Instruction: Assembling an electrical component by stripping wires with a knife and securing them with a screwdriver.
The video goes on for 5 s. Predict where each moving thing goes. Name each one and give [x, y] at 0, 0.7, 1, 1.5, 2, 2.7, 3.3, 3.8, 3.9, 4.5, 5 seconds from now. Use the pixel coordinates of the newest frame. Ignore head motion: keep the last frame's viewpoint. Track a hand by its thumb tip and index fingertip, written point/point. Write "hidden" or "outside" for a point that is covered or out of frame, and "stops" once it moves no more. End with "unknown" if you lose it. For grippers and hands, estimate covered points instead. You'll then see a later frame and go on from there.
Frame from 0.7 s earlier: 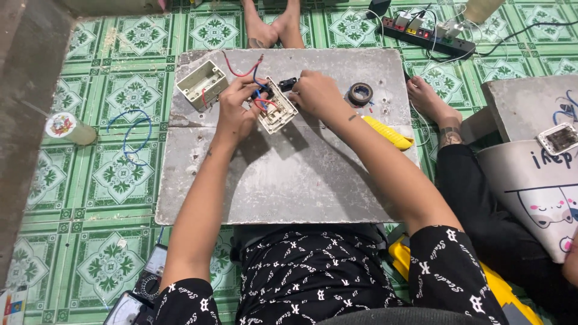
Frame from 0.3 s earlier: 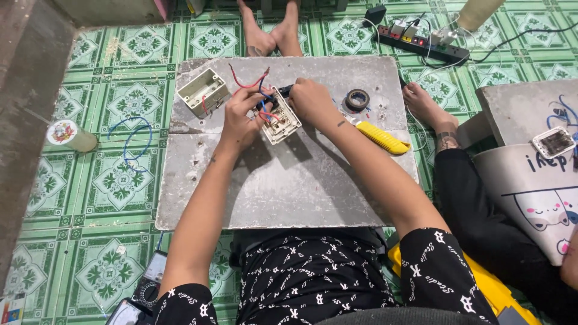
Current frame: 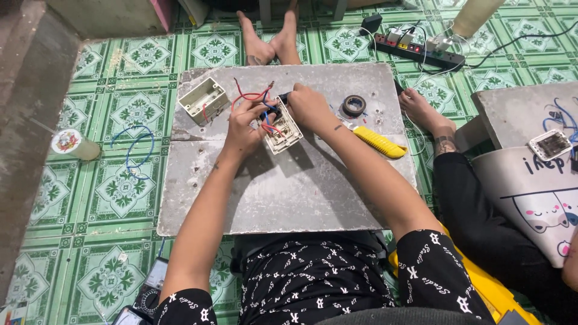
white electrical socket with red and blue wires: [279, 127] [305, 137] [316, 133] [316, 143] [315, 147] [320, 148] [318, 145] [316, 140] [315, 137] [313, 135] [315, 140]
left hand: [276, 114]/[276, 103] [303, 122]/[306, 113] [316, 119]/[319, 109] [317, 128]/[318, 122] [317, 131]/[316, 123] [321, 133]/[320, 121] [318, 126]/[319, 112] [313, 121]/[316, 109] [310, 119]/[310, 105] [309, 119]/[308, 106] [310, 124]/[311, 111]
right hand: [290, 105]/[293, 105] [326, 104]/[317, 101] [333, 104]/[326, 100] [333, 110]/[326, 104] [315, 115]/[311, 111] [317, 114]/[319, 111] [321, 116]/[319, 113] [321, 111]/[318, 110] [323, 110]/[319, 105] [322, 116]/[317, 107] [324, 123]/[320, 119]

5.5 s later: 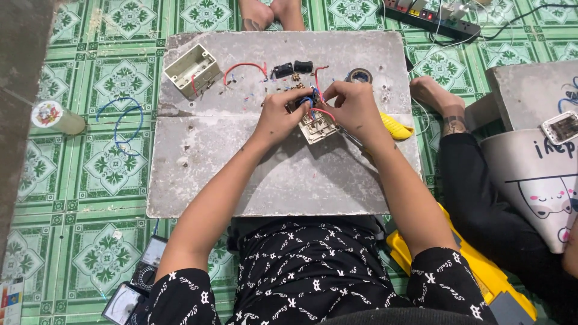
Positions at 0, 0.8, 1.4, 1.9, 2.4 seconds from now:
white electrical socket with red and blue wires: [316, 122] [317, 125] [313, 117] [309, 111] [308, 111]
screwdriver with orange and yellow handle: [364, 150] [364, 150] [364, 150] [370, 151] [408, 143]
right hand: [319, 105]/[325, 100] [321, 111]/[325, 104] [360, 125]/[357, 115] [378, 168]/[377, 149] [410, 147]/[433, 130]

